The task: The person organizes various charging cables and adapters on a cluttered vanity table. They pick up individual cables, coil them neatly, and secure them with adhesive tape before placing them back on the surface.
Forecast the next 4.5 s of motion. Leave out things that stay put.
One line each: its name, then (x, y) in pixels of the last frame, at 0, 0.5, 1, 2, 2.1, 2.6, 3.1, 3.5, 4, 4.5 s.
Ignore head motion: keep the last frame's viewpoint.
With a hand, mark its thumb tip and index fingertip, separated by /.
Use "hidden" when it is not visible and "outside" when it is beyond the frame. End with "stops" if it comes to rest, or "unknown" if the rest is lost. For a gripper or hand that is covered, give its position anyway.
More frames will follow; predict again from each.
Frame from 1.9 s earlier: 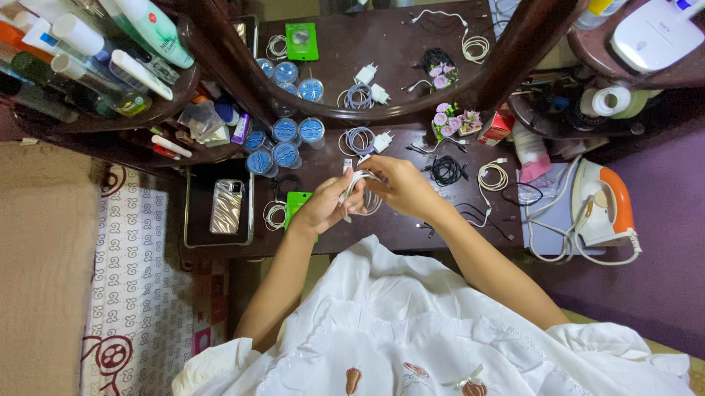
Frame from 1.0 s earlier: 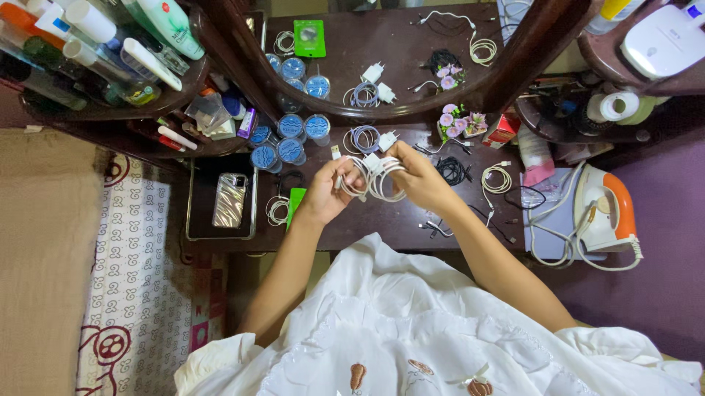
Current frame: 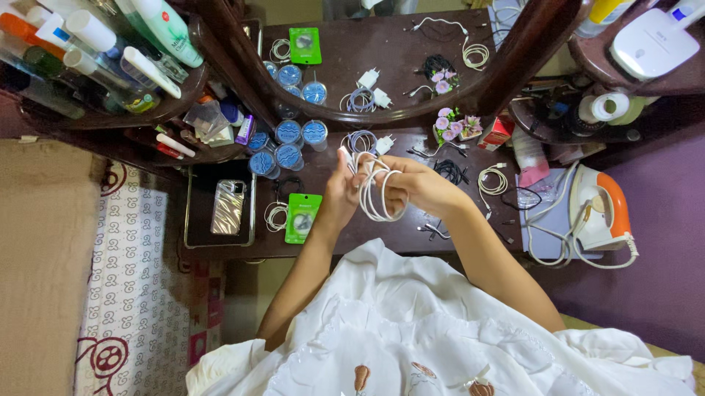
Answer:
white charging cable: (378, 190) (398, 169) (404, 167) (406, 167) (404, 168) (393, 170) (387, 171) (394, 174) (394, 174) (423, 163)
left hand: (338, 160)/(365, 163) (372, 165)/(384, 177) (384, 161)/(392, 184) (389, 162)/(397, 178) (387, 161)/(395, 178) (360, 158)/(366, 170) (362, 156)/(376, 175) (374, 167)/(391, 187) (360, 171)/(351, 134) (415, 155)/(422, 160)
right hand: (378, 175)/(370, 178) (405, 154)/(407, 159) (409, 150)/(411, 153) (414, 154)/(407, 160) (411, 158)/(405, 165) (408, 150)/(408, 168) (403, 158)/(403, 176) (402, 159)/(398, 167) (403, 164)/(391, 155) (426, 153)/(425, 160)

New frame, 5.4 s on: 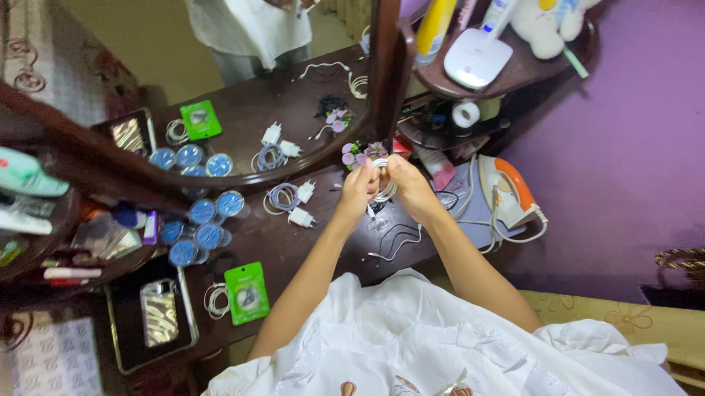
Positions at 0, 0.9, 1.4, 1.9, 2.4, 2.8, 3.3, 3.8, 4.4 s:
white charging cable: (381, 181) (420, 151) (434, 103) (450, 94) (440, 108) (418, 132) (404, 148) (401, 151) (398, 161)
roll of white adhesive tape: (466, 113) (465, 116) (459, 126) (463, 126) (471, 127) (425, 161) (414, 173) (407, 175) (408, 176)
left hand: (368, 162)/(375, 181) (412, 130)/(412, 151) (423, 85)/(439, 96) (456, 85)/(460, 91) (433, 89)/(437, 110) (411, 121)/(417, 137) (399, 142)/(403, 158) (395, 146)/(402, 162) (410, 169)/(406, 162)
right hand: (393, 160)/(380, 171) (473, 97)/(474, 98) (476, 94)/(476, 97) (479, 94)/(477, 98) (486, 92)/(487, 93) (424, 129)/(426, 129) (412, 145)/(413, 144) (405, 150)/(406, 149) (405, 150)/(408, 150)

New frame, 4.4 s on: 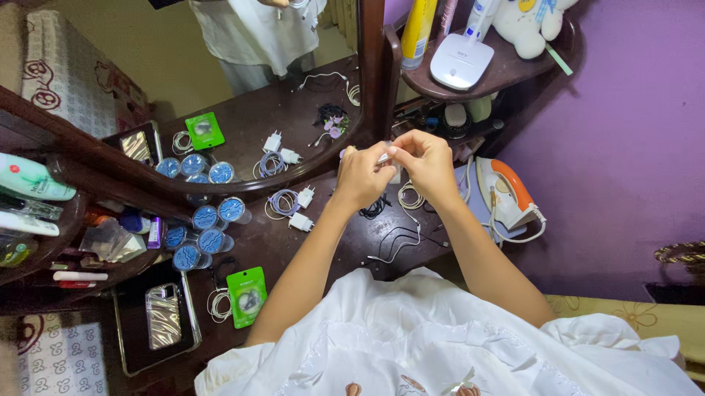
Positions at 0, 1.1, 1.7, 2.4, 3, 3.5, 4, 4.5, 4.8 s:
roll of white adhesive tape: (394, 174) (396, 170) (397, 174) (396, 176) (382, 166) (381, 164) (384, 171) (395, 176) (402, 174)
left hand: (394, 166)/(392, 160) (396, 155)/(385, 135) (397, 161)/(384, 106) (403, 162)/(389, 132) (377, 143)/(375, 149) (369, 147)/(372, 152) (373, 157)/(372, 164) (376, 155)/(377, 162) (386, 151)/(384, 148)
right hand: (390, 149)/(393, 149) (391, 141)/(397, 145) (394, 140)/(393, 148) (392, 156)/(395, 155) (410, 125)/(409, 130) (378, 162)/(384, 169) (379, 170)/(389, 178) (392, 167)/(406, 183) (403, 167)/(410, 181)

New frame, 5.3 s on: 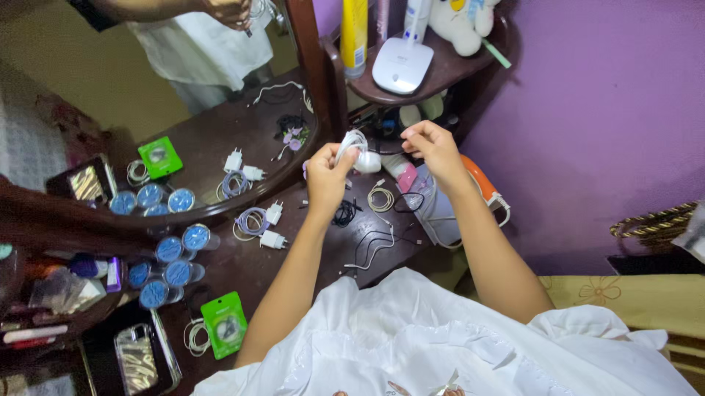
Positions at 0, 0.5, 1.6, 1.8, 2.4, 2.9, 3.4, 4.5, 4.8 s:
white charging cable: (351, 147) (320, 182) (319, 194) (316, 193) (316, 201) (317, 205) (316, 209) (318, 214) (314, 216)
roll of white adhesive tape: (367, 162) (330, 194) (325, 203) (324, 207) (324, 216) (325, 217) (326, 219) (327, 225) (327, 230)
left hand: (355, 150)/(355, 153) (319, 185)/(321, 184) (325, 199)/(322, 197) (323, 201)/(322, 198) (321, 204)/(322, 202) (323, 208)/(322, 206) (321, 213)/(321, 211) (316, 215)/(321, 217) (317, 219)/(321, 219)
right hand: (409, 132)/(405, 136) (383, 190)/(380, 190) (340, 178)/(338, 175) (330, 191)/(328, 189) (324, 203)/(322, 199) (319, 212)/(318, 208) (362, 197)/(362, 195) (328, 223)/(327, 220) (326, 226)/(324, 228)

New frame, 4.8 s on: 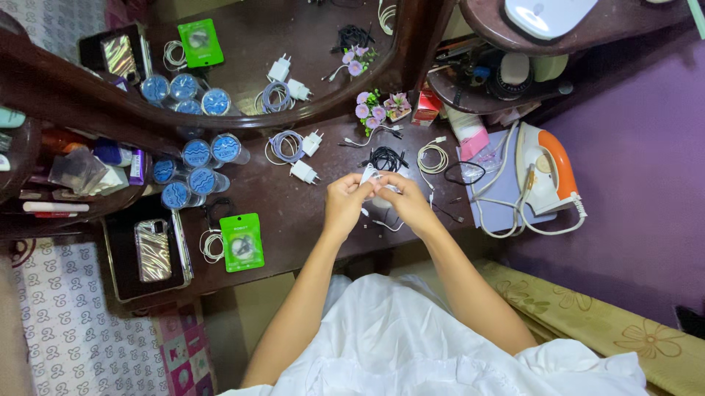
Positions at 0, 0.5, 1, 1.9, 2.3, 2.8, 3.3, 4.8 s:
white charging cable: (369, 177) (376, 178) (384, 166) (407, 160) (416, 156) (431, 142) (418, 147) (388, 171)
roll of white adhesive tape: (382, 200) (388, 196) (404, 190) (541, 69) (530, 61) (536, 62) (548, 58) (548, 58)
left hand: (372, 182)/(376, 183) (379, 176)/(381, 175) (373, 158)/(376, 162) (385, 159)/(387, 161) (392, 154)/(397, 155) (404, 137)/(409, 139) (399, 132)/(404, 132) (380, 150)/(389, 152)
right hand: (378, 191)/(374, 192) (384, 184)/(385, 183) (400, 181)/(402, 179) (560, 34)/(558, 44) (559, 31)/(565, 47) (559, 56)/(542, 72) (426, 143)/(430, 133) (395, 158)/(402, 150)

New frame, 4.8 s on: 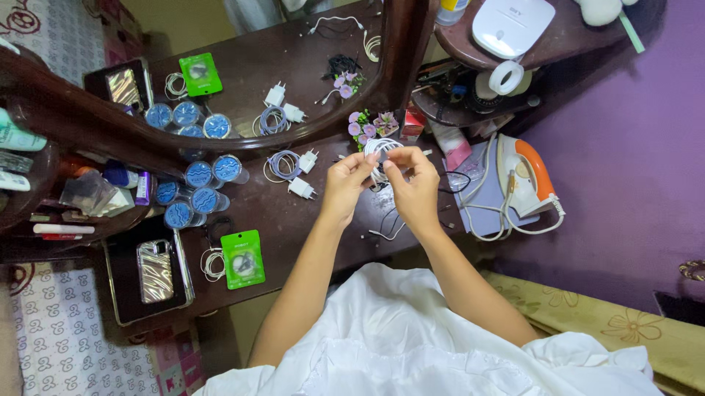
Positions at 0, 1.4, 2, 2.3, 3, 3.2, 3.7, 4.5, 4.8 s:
white charging cable: (381, 157) (384, 157) (370, 176) (345, 192) (279, 216) (283, 227) stops
coiled black cable: (378, 175) (378, 175) (378, 175) (378, 175) (378, 175) (378, 175) (378, 175) (374, 185) (369, 193)
left hand: (371, 158)/(379, 160) (373, 160)/(375, 150) (353, 167)/(362, 173) (338, 182)/(346, 187) (281, 230)/(277, 227) (284, 229)/(274, 222) (353, 197)/(349, 190) (368, 194)/(369, 186) (362, 193)/(363, 189)
right hand: (384, 163)/(390, 156) (375, 165)/(375, 162) (391, 164)/(391, 149) (353, 186)/(352, 192) (303, 226)/(299, 219) (317, 217)/(315, 212) (382, 189)/(381, 184) (378, 201)/(375, 190) (365, 197)/(369, 192)

